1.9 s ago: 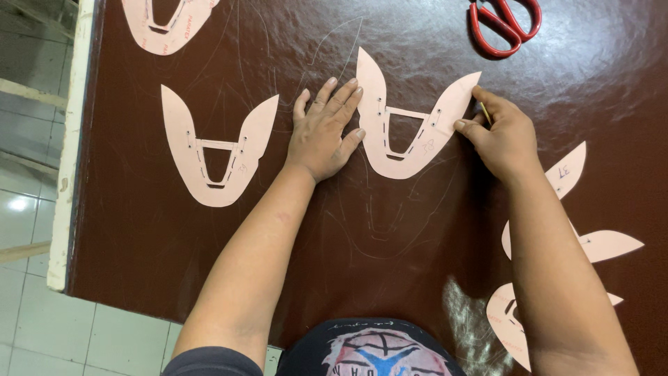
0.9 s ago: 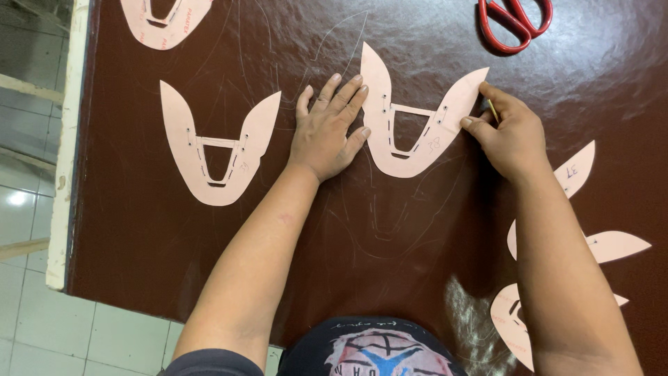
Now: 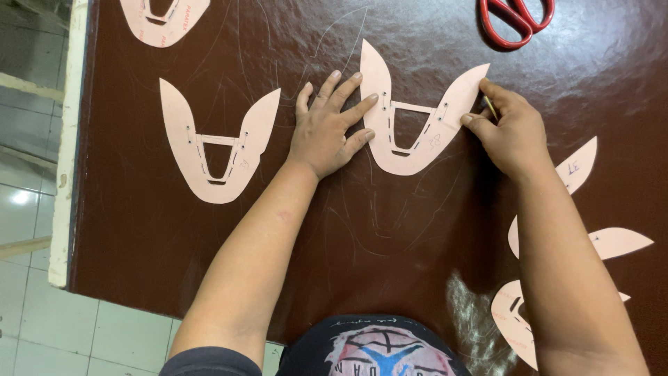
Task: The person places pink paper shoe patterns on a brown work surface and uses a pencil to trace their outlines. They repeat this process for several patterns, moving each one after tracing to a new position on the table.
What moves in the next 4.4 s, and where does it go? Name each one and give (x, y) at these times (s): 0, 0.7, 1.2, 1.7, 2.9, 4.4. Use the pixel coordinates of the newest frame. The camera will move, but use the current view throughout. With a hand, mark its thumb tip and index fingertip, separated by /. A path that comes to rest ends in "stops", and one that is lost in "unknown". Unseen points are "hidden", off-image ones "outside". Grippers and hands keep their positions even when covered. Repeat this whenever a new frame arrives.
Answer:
thin yellow pencil: (491, 107) (475, 61) (371, 118) (370, 34) (409, 96) (448, 104)
left hand: (373, 135)/(377, 100) (406, 122)/(382, 91) (428, 145)/(415, 116) (413, 118)/(394, 94) (384, 120)/(387, 108) (386, 124)/(417, 101)
right hand: (467, 120)/(486, 82) (459, 79)/(463, 73) (369, 120)/(369, 116) (368, 32)/(371, 34) (413, 95)/(414, 91) (452, 101)/(450, 100)

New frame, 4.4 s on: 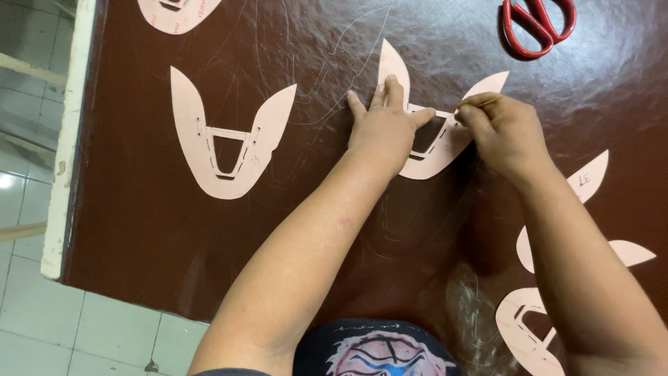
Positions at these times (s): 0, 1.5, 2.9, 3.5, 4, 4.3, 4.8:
thin yellow pencil: (461, 111) (483, 133) (393, 143) (434, 74) (484, 115) (477, 120) (491, 107)
left hand: (397, 128)/(430, 106) (393, 127)/(423, 100) (440, 165)/(430, 133) (413, 148)/(407, 136) (392, 146)/(398, 128) stops
right hand: (467, 109)/(463, 107) (479, 138)/(483, 132) (406, 141)/(398, 133) (425, 84)/(423, 78) (485, 112)/(486, 110) (480, 118)/(481, 115) (487, 106)/(488, 104)

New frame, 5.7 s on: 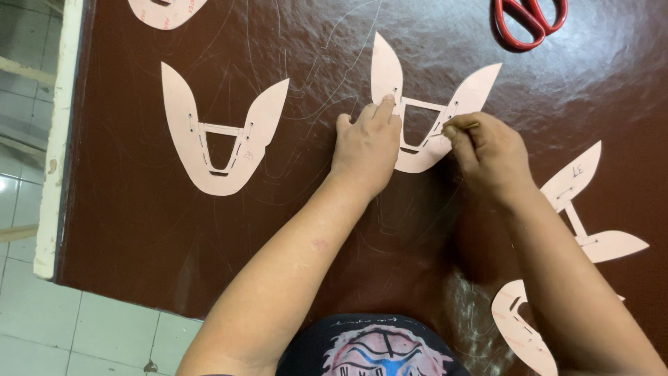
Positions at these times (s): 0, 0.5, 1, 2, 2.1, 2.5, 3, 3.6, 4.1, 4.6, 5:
pink paper shoe pattern: (424, 104) (425, 104) (425, 104) (422, 102) (424, 103) (422, 103) (422, 104) (420, 102) (428, 166) (433, 241) (422, 261)
thin yellow pencil: (451, 131) (437, 145) (418, 145) (415, 115) (412, 123) (417, 103) (415, 101) (423, 80) (504, 193) (481, 226) (469, 256)
left hand: (387, 140)/(392, 124) (388, 140)/(393, 122) (389, 140)/(394, 121) (393, 147)/(395, 120) (392, 146)/(394, 121) (392, 147)/(394, 126) (392, 143)/(394, 127) (393, 148)/(395, 119) (395, 217)/(395, 183) (344, 273)/(337, 245) (363, 309)/(368, 280)
right hand: (448, 130)/(452, 127) (435, 146)/(440, 140) (414, 145)/(412, 139) (415, 120)/(415, 114) (412, 123)/(412, 118) (416, 104)/(416, 98) (416, 102)/(415, 97) (427, 79)/(426, 75) (486, 190)/(490, 173) (452, 238)/(482, 206) (440, 259)/(470, 241)

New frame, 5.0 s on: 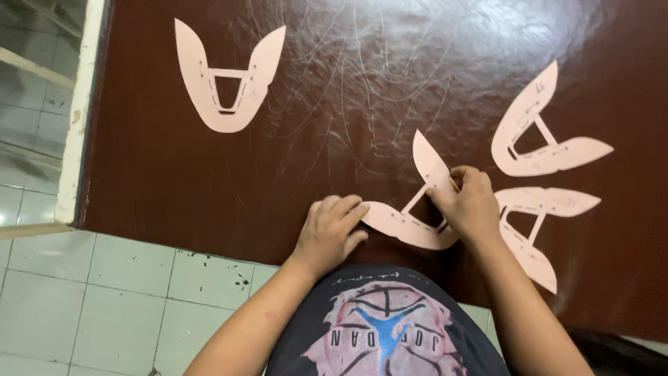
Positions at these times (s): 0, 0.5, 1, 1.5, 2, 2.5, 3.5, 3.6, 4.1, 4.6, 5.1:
pink paper shoe pattern: (414, 200) (416, 196) (325, 184) (278, 174) (279, 176) stops
pink paper shoe pattern with red print: (536, 228) (536, 228) (536, 228) (536, 228) (536, 228) (536, 228) (536, 228) (536, 228) (535, 228) (537, 230) outside
thin yellow pencil: (455, 184) (477, 196) (436, 210) (410, 174) (407, 176) (421, 128) (441, 108) (452, 129) (506, 258) (548, 267) (656, 203)
left hand: (362, 236)/(364, 206) (334, 221)/(334, 210) (270, 195)/(257, 176) (226, 183)/(206, 168) (226, 184)/(208, 169) (228, 184)/(211, 170) (228, 186)/(215, 171) (229, 183)/(215, 169) (233, 184)/(222, 171) (309, 206)/(302, 187) (458, 238)/(460, 201)
right hand: (429, 190)/(455, 172) (485, 191)/(476, 187) (443, 183)/(421, 193) (397, 177)/(394, 169) (397, 179)/(392, 170) (408, 131)/(409, 123) (427, 106)/(417, 109) (449, 124)/(429, 129) (496, 258)/(499, 245) (522, 269)/(547, 266) (639, 211)/(657, 198)

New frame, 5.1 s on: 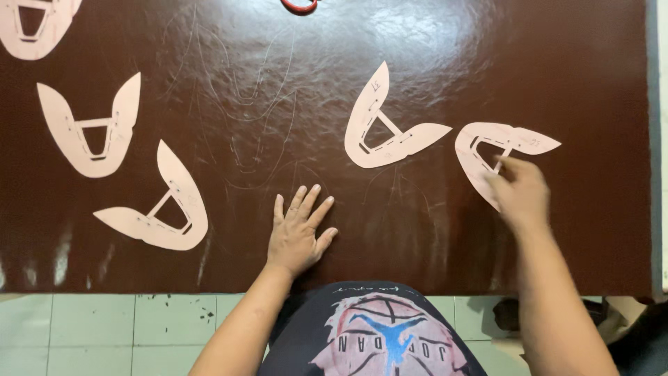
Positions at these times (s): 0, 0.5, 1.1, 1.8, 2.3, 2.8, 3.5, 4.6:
pink paper shoe pattern marked 37: (389, 123) (407, 107) (359, 145) (352, 139) (347, 139) (345, 141) (345, 141) (350, 144)
thin yellow pencil: (501, 167) (442, 138) (424, 109) (412, 130) (404, 124) (405, 119) (407, 120) (365, 93)
left hand: (336, 231)/(331, 198) (295, 217)/(292, 200) (300, 193)/(292, 174) (315, 168)/(296, 138) (323, 174)/(311, 135) (321, 172)/(308, 137) (322, 173)/(309, 138) (340, 170)/(330, 146)
right hand: (488, 177)/(503, 162) (427, 159)/(436, 149) (412, 116)/(412, 114) (389, 139)/(390, 138) (390, 140)/(404, 120) (394, 130)/(402, 100) (395, 132)/(402, 101) (360, 102)/(359, 98)

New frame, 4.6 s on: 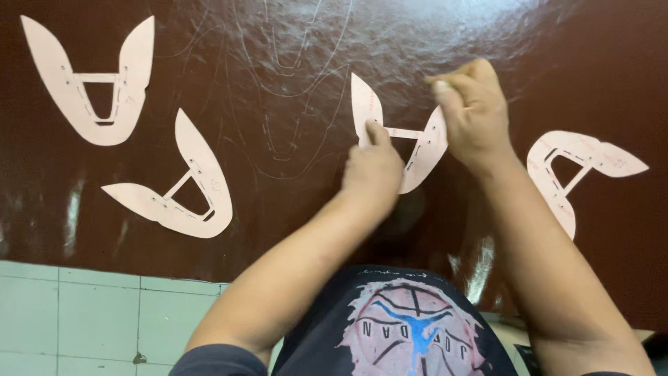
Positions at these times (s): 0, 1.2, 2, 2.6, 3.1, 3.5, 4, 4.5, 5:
thin yellow pencil: (443, 79) (486, 101) (361, 134) (357, 70) (371, 72) (405, 122) (420, 131) (414, 173) (453, 126)
left hand: (385, 159)/(375, 129) (377, 178)/(381, 135) (412, 181)/(404, 169) (400, 157)/(379, 129) (388, 167)/(381, 150) (379, 165)/(378, 134) (378, 162)/(377, 142) (379, 162)/(379, 135) (382, 162)/(395, 133)
right hand: (434, 90)/(431, 84) (465, 106)/(472, 88) (358, 141)/(361, 137) (357, 72)/(363, 74) (372, 73)/(376, 71) (403, 123)/(402, 118) (407, 134)/(405, 129) (410, 173)/(407, 168) (439, 128)/(436, 128)

